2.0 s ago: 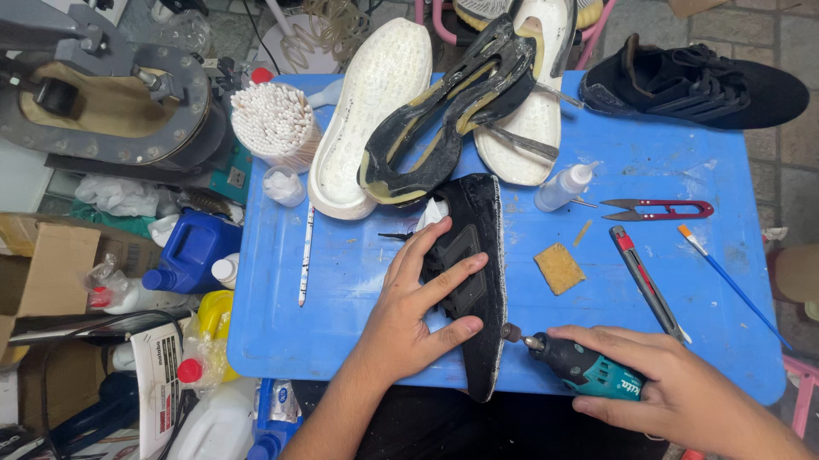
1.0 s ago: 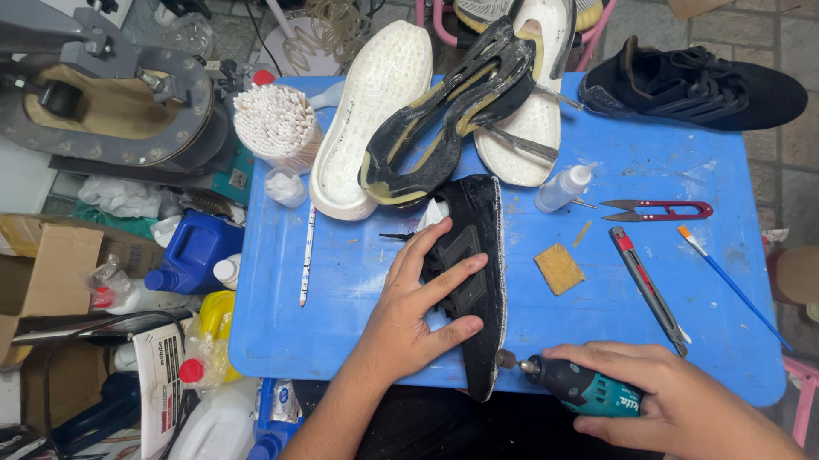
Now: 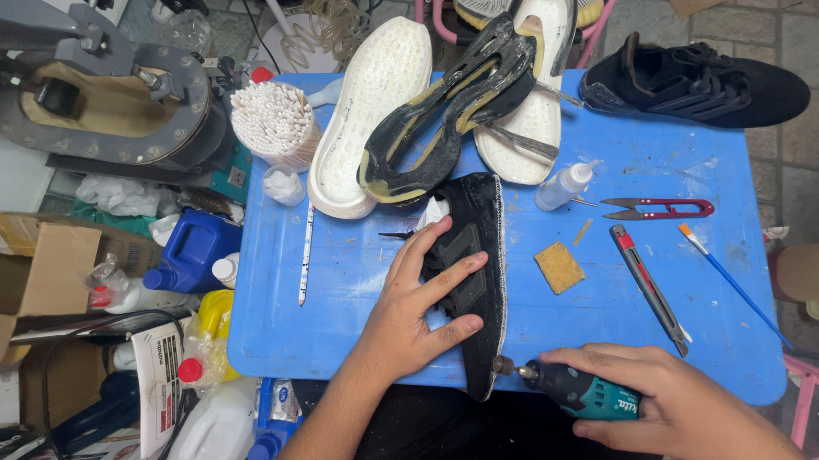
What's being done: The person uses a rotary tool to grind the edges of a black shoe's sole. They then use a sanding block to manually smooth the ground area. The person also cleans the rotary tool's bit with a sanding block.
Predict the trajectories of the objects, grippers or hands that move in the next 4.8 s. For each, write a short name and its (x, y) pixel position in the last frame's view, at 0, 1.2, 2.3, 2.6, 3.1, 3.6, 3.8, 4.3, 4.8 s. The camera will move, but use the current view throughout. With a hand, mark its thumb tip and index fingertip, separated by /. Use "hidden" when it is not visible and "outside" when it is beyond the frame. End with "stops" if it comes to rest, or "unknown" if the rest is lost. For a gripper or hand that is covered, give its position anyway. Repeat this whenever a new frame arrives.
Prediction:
teal and black rotary tool: (587, 391) (587, 387) (567, 400) (562, 404) (564, 407) (568, 402) (567, 402) (570, 392) (628, 393)
left hand: (484, 326)/(483, 262) (491, 356)/(467, 283) (480, 356)/(470, 283) (481, 350)/(472, 282) (481, 351)/(471, 281) (483, 351)/(470, 282) (483, 352)/(469, 282) (484, 355)/(470, 283) (512, 342)/(481, 287)
right hand: (582, 438)/(542, 361) (571, 427)/(550, 347) (557, 440)/(521, 359) (555, 444)/(516, 365) (559, 445)/(517, 370) (560, 440)/(518, 362) (558, 441)/(519, 365) (553, 432)/(523, 352) (610, 424)/(604, 343)

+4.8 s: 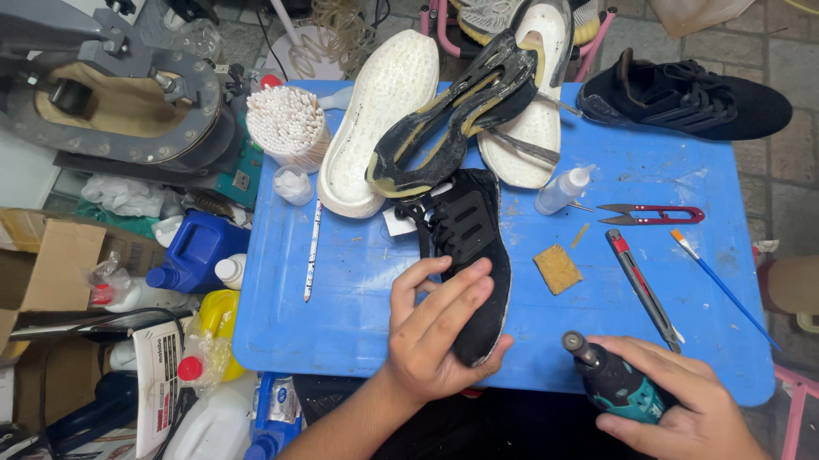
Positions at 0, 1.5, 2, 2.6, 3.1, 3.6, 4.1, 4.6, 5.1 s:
black shoe upper without sole: (472, 259) (579, 262) (577, 259) (575, 258) (573, 260) (571, 260) (562, 260) (561, 260) (546, 271)
teal and black rotary tool: (623, 391) (696, 407) (693, 408) (692, 408) (702, 416) (698, 424) (693, 417) (688, 417) (714, 428)
left hand: (512, 334)/(484, 280) (626, 365)/(703, 281) (624, 362)/(708, 280) (618, 361)/(705, 282) (618, 363)/(704, 290) (632, 369)/(700, 291) (609, 370)/(685, 287) (609, 370)/(680, 295) (599, 392)/(637, 323)
right hand: (605, 421)/(600, 342) (656, 425)/(686, 353) (657, 431)/(682, 357) (651, 428)/(677, 356) (666, 443)/(679, 363) (665, 443)/(680, 368) (659, 442)/(679, 363) (652, 440)/(670, 362) (677, 455)/(693, 372)

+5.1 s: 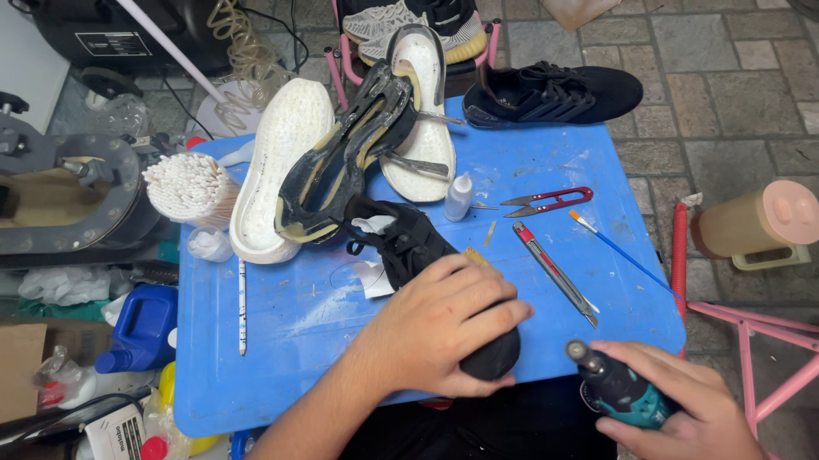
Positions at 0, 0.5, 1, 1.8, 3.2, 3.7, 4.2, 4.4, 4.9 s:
black shoe upper without sole: (438, 280) (396, 311) (366, 331) (317, 332) stops
teal and black rotary tool: (630, 395) (550, 356) (538, 359) (466, 331) (462, 330) (469, 330) (465, 335) stops
left hand: (503, 384)/(519, 313) (397, 335)/(348, 288) (390, 316)/(385, 277) (347, 310)/(363, 294) (343, 329)/(354, 293) (344, 325)/(352, 290) (346, 325)/(345, 291) (344, 325)/(348, 290) (343, 324)/(352, 290)
right hand: (606, 428)/(603, 345) (555, 357)/(517, 301) (540, 363)/(511, 306) (466, 335)/(439, 289) (465, 340)/(435, 298) (471, 341)/(444, 299) (470, 346)/(444, 308) stops

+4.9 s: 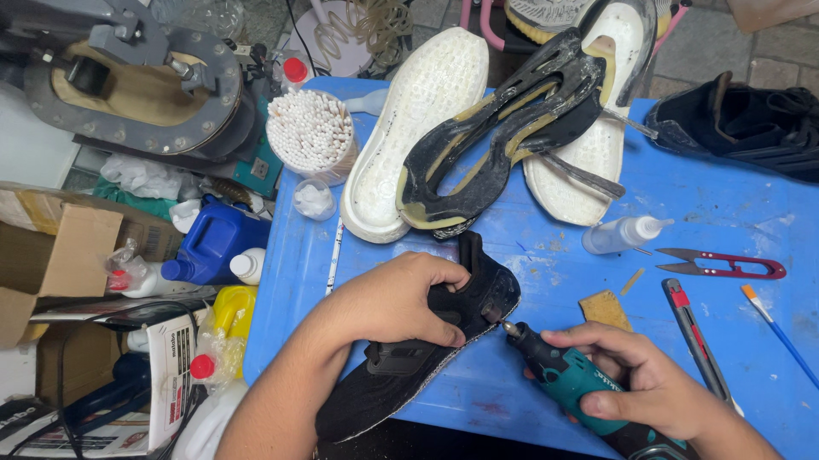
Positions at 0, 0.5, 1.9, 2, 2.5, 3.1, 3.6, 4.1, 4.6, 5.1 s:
teal and black rotary tool: (578, 385) (589, 396) (585, 391) (583, 396) (583, 384) (582, 390) (581, 392) (596, 383) stops
left hand: (459, 348)/(467, 304) (465, 323)/(466, 316) (464, 317)/(464, 317) (463, 316)/(463, 317) (457, 341)/(463, 308) (454, 346)/(468, 311) (457, 346)/(469, 313) (450, 345)/(460, 313) (440, 333)/(465, 309) (445, 336)/(461, 315)
right hand: (586, 403)/(551, 340) (607, 426)/(557, 357) (596, 411)/(557, 348) (592, 422)/(558, 356) (596, 410)/(560, 343) (591, 414)/(556, 350) (588, 419)/(558, 352) (599, 405)/(576, 336) (603, 401)/(566, 334) (592, 400)/(566, 336)

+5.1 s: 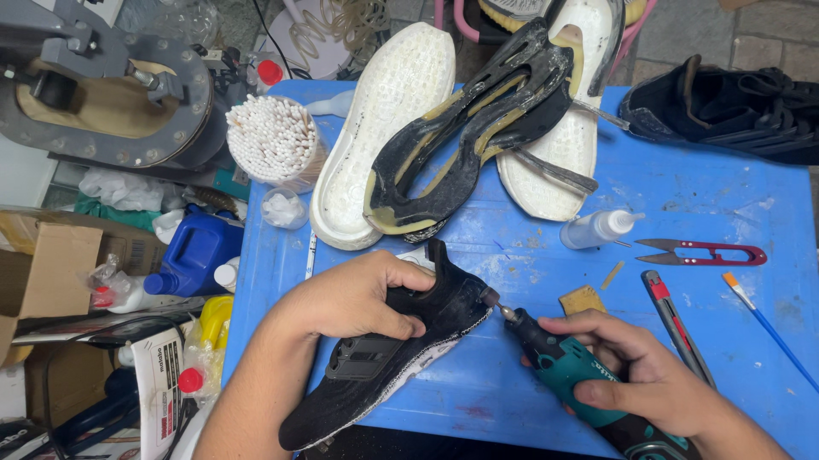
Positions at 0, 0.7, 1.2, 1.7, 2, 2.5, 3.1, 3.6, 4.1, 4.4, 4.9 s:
black shoe upper without sole: (390, 350) (389, 351) (388, 351) (388, 350) (385, 359) (406, 402) (415, 429) (413, 448) stops
teal and black rotary tool: (573, 373) (573, 375) (568, 368) (567, 374) (592, 363) (577, 412) (537, 448) (534, 459) outside (547, 459) outside
left hand: (417, 339)/(434, 315) (417, 341)/(436, 315) (416, 340)/(435, 316) (417, 341)/(434, 314) (424, 350)/(435, 310) (417, 435)/(413, 391) outside/(426, 419) outside/(424, 442) outside/(427, 440) outside/(413, 445) outside/(411, 451)
right hand: (572, 394)/(547, 330) (578, 396)/(547, 334) (573, 392)/(548, 325) (573, 401)/(542, 331) (601, 380)/(569, 305) (565, 451)/(543, 374) outside/(502, 396) outside/(498, 409) outside/(493, 416) outside/(507, 403) outside/(493, 411)

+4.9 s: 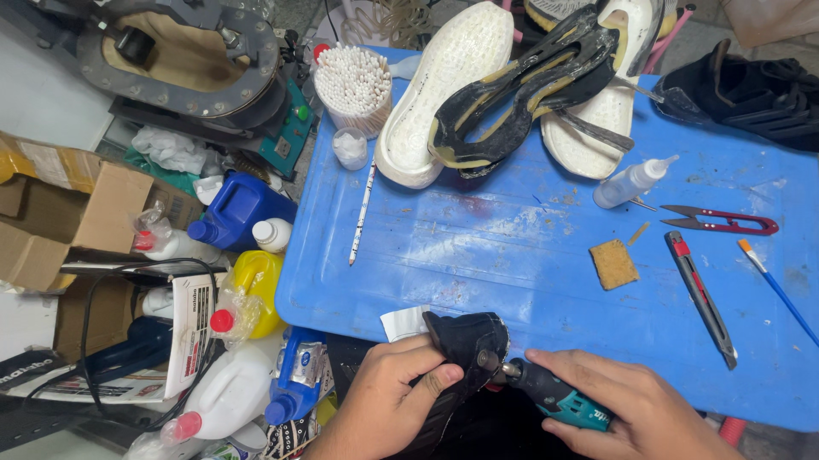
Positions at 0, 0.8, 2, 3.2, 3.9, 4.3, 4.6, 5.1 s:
black shoe upper without sole: (463, 363) (464, 364) (461, 369) (479, 379) (487, 383) stops
teal and black rotary tool: (566, 399) (567, 396) (576, 398) (622, 406) (624, 410) (620, 403) (620, 405) (627, 421)
left hand: (457, 373)/(456, 366) (459, 372)/(452, 372) (453, 371)/(459, 361) (489, 401)/(496, 390) (500, 412)/(504, 391) (502, 413)/(507, 392) (504, 414)/(506, 390) (499, 413)/(503, 386)
right hand: (554, 433)/(528, 350) (554, 429)/(529, 349) (565, 429)/(540, 353) (623, 434)/(585, 360) (634, 435)/(587, 365) (629, 429)/(582, 360) (627, 430)/(579, 360) (633, 451)/(583, 377)

